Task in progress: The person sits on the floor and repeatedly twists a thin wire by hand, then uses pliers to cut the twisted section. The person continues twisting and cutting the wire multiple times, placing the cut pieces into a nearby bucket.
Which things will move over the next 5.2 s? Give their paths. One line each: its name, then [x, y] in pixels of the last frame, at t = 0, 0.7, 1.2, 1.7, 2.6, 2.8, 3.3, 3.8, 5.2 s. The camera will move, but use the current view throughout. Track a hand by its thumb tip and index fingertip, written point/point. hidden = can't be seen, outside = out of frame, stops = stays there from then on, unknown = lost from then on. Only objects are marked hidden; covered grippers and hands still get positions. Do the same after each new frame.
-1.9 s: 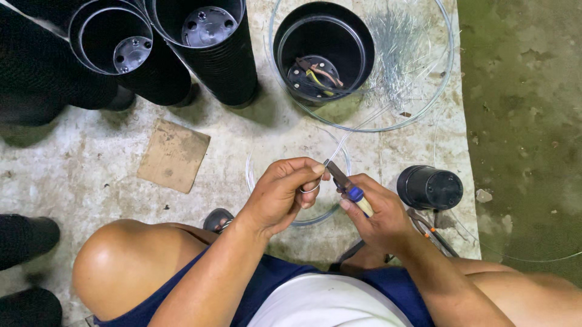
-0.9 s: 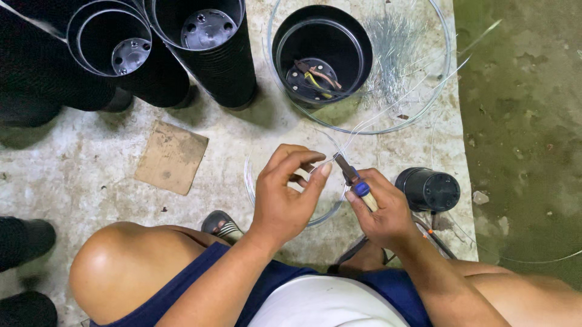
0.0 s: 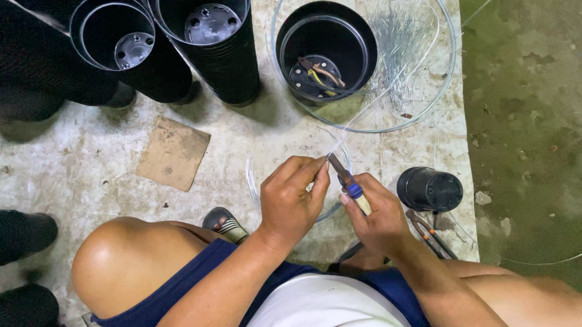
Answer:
blue and cream handled pliers: [351, 185] [351, 184] [363, 180] [359, 196] [364, 199] [364, 200] [363, 203] [364, 203] [437, 172]
twisted multi-strand wire: [335, 151] [335, 148] [341, 146] [343, 146] [353, 151] [352, 155] [354, 160] [353, 159] [359, 164]
left hand: [326, 166]/[324, 159] [325, 163]/[325, 155] [329, 164]/[334, 159] [325, 163]/[334, 157] [327, 175]/[340, 159] [321, 180]/[340, 162] [320, 186]/[339, 164] [321, 184]/[338, 164] [337, 175]/[342, 169]
right hand: [343, 198]/[345, 187] [342, 200]/[337, 190] [353, 194]/[350, 185] [360, 212]/[343, 210] [377, 213]/[365, 228] [380, 214]/[368, 230] [381, 216]/[362, 233] [375, 215]/[365, 231] [422, 170]/[449, 161]

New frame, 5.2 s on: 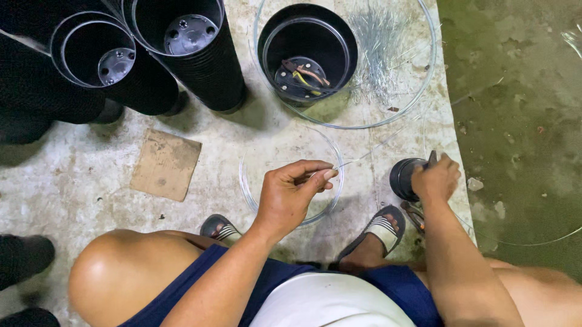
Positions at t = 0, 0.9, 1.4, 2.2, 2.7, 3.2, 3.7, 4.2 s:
twisted multi-strand wire: [349, 163] [361, 159] [364, 168] [419, 138] [441, 136] [379, 145] [347, 157] [415, 62]
left hand: [328, 174]/[333, 168] [336, 180]/[334, 174] [339, 188]/[340, 185] [334, 191]/[331, 194] [334, 196]/[329, 201] [328, 184]/[326, 190] [339, 184]/[331, 175] [336, 179]/[327, 158]
right hand: [417, 164]/[443, 153] [354, 163]/[345, 163] [370, 166]/[360, 176] [435, 130]/[426, 129] [470, 121]/[459, 119] [512, 118]/[494, 106] [340, 166]/[334, 165] [411, 71]/[408, 81]

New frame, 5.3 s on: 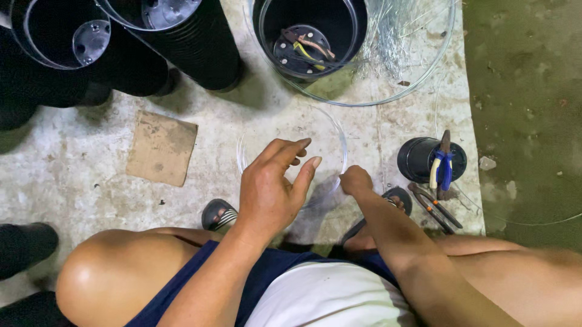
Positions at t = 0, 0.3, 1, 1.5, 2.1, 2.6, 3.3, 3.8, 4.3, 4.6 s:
long thin wire strand: hidden hidden hidden hidden hidden hidden [435, 120] [487, 90] [382, 135] [339, 173]
left hand: [318, 163]/[310, 141] [318, 165]/[310, 145] [319, 170]/[312, 154] [321, 174]/[316, 157] [335, 196]/[332, 182] [327, 197]/[323, 185] [350, 204]/[340, 178] [285, 142]/[240, 129] [272, 125]/[282, 117] [283, 128]/[291, 116]
right hand: [339, 175]/[348, 177] [352, 171]/[354, 175] [344, 167]/[348, 169] [344, 165]/[348, 167] [356, 160]/[359, 163] [368, 147]/[368, 149] [436, 97]/[430, 98] [494, 99]/[481, 98] [388, 148]/[380, 140] [342, 176]/[335, 176]

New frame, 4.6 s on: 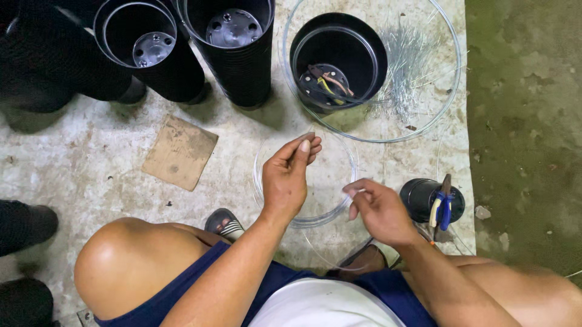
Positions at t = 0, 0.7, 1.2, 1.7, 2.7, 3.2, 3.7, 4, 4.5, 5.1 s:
long thin wire strand: [350, 193] [343, 160] [338, 164] [304, 206] [334, 187] [345, 187] [341, 187] [328, 170] [329, 150] [302, 161]
left hand: [306, 144]/[313, 135] [330, 166]/[338, 161] [331, 167]/[337, 165] [298, 146]/[309, 144] [238, 144]/[253, 142] [229, 146]/[246, 149] [230, 146]/[246, 149] [241, 134]/[255, 130] [350, 186]/[349, 172] [351, 190]/[353, 188]
right hand: [351, 196]/[343, 195] [348, 165]/[353, 143] [346, 164]/[348, 147] [311, 214]/[310, 196] [385, 200]/[390, 196] [396, 203]/[406, 199] [394, 204]/[401, 200] [376, 195]/[377, 194] [366, 179]/[365, 179] [358, 196]/[356, 195]

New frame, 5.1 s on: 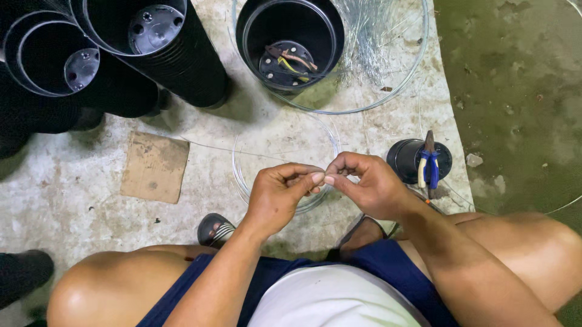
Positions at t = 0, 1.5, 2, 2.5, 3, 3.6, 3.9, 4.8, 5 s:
long thin wire strand: [264, 156] [297, 136] [288, 128] [277, 131] [316, 128] [277, 121] [280, 108] [329, 157] [331, 182]
left hand: [319, 177]/[323, 174] [317, 181]/[312, 183] [319, 186]/[318, 196] [327, 192]/[324, 192] [327, 200]/[325, 215] [327, 197]/[325, 195] [326, 198]/[325, 198] [323, 192]/[324, 172] [328, 193]/[337, 174]
right hand: [329, 181]/[327, 181] [326, 183]/[325, 182] [336, 212]/[331, 187] [344, 189]/[341, 196] [339, 227]/[339, 202] [342, 193]/[339, 196] [337, 194]/[335, 195] [342, 217]/[344, 194] [340, 189]/[342, 182]

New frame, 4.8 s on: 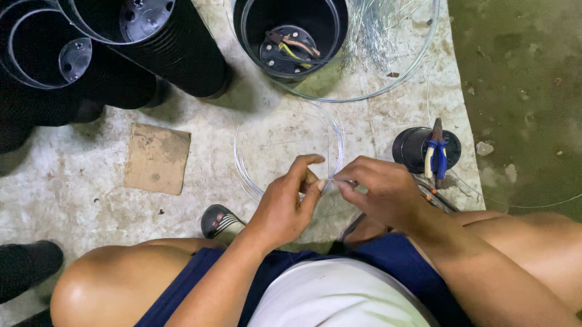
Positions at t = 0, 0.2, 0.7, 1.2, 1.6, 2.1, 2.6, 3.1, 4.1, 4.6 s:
long thin wire strand: [328, 150] [331, 175] [332, 175] [332, 172] [327, 171] [299, 142] [293, 137] [288, 135] [311, 154] [313, 152]
left hand: [322, 186]/[323, 165] [327, 187]/[337, 167] [323, 186]/[320, 180] [324, 183]/[329, 175] [320, 179]/[328, 175] [294, 156]/[300, 146] [290, 152]/[295, 144] [284, 148]/[292, 139] [296, 163]/[303, 157] [301, 163]/[305, 153]
right hand: [342, 211]/[344, 188] [340, 182]/[342, 175] [346, 170]/[342, 171] [347, 161]/[341, 162] [355, 150]/[341, 151] [341, 79]/[343, 78] [358, 74]/[358, 74] [501, 24]/[511, 23] [328, 147]/[325, 142] [330, 143]/[328, 145]

